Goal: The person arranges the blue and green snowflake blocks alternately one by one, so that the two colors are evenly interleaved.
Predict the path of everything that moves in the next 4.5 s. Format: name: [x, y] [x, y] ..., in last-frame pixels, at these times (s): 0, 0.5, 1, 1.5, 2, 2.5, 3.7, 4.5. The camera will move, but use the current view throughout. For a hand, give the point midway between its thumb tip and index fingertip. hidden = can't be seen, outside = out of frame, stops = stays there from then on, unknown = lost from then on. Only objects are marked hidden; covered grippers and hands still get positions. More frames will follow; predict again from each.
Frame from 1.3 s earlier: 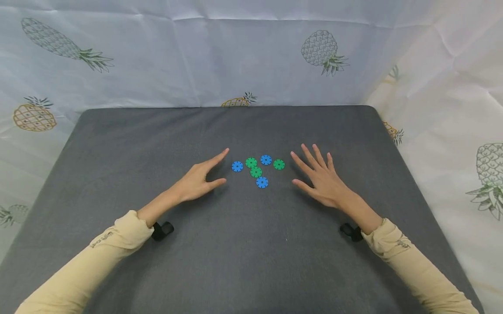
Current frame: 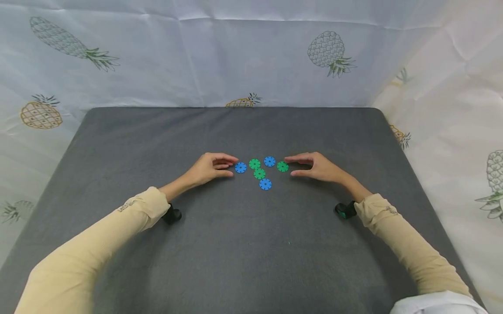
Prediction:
blue snowflake block: [240, 167] [240, 167] [241, 168] [241, 169] [239, 169] [238, 166] [235, 142] [236, 133]
left hand: [234, 169] [241, 169] [241, 169] [241, 170] [237, 169] [237, 166] [233, 142] [233, 132]

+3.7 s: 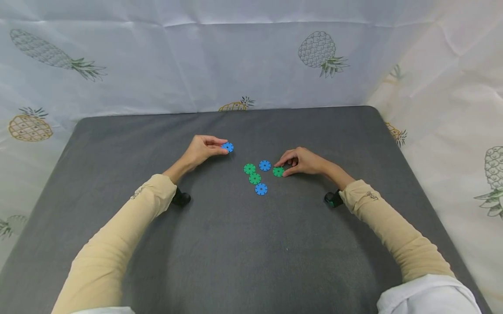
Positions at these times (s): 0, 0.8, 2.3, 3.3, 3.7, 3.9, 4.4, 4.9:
left hand: [225, 147] [226, 137] [225, 141] stops

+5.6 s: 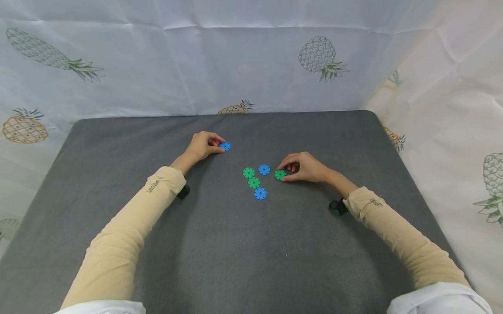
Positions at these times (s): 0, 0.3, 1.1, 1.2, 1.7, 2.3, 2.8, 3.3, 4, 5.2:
green snowflake block: [280, 174] [282, 169] [278, 158] [276, 156] [272, 152] [266, 148] [261, 146] [256, 147] [248, 146] [239, 143]
right hand: [280, 177] [283, 171] [280, 159] [278, 159] [273, 153] [267, 149] [261, 147] [255, 147] [246, 146] [238, 143]

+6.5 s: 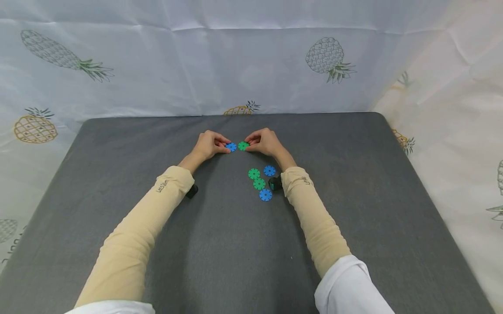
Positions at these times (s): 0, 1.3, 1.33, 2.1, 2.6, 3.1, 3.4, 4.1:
right hand: [244, 145] [243, 145] [244, 145] [257, 145] [266, 154] [273, 165] [276, 170] [269, 174]

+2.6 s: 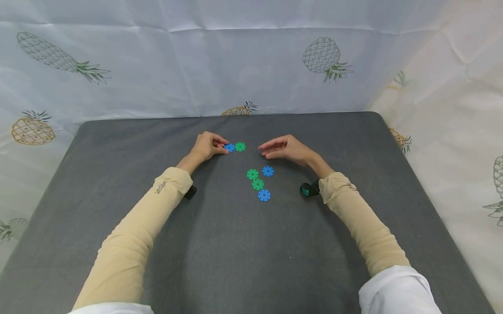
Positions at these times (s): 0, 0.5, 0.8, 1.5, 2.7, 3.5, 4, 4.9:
blue snowflake block: [268, 171] [268, 171] [268, 171] [268, 171] [270, 173] [273, 154] [274, 149] [261, 142]
right hand: [263, 153] [270, 165] [273, 169] [266, 173] [267, 176] [273, 154] [274, 148] [261, 141]

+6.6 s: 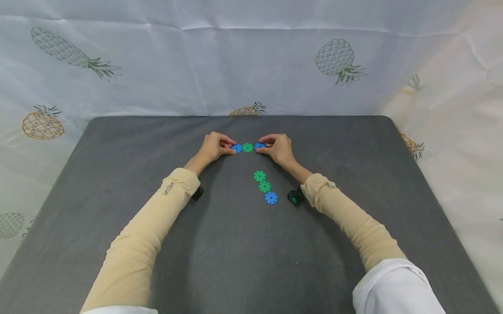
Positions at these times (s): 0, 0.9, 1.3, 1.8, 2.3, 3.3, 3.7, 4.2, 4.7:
right hand: [257, 145] [264, 147] [263, 146] [263, 146] [263, 147] [263, 145] [266, 146] [269, 156] [269, 164]

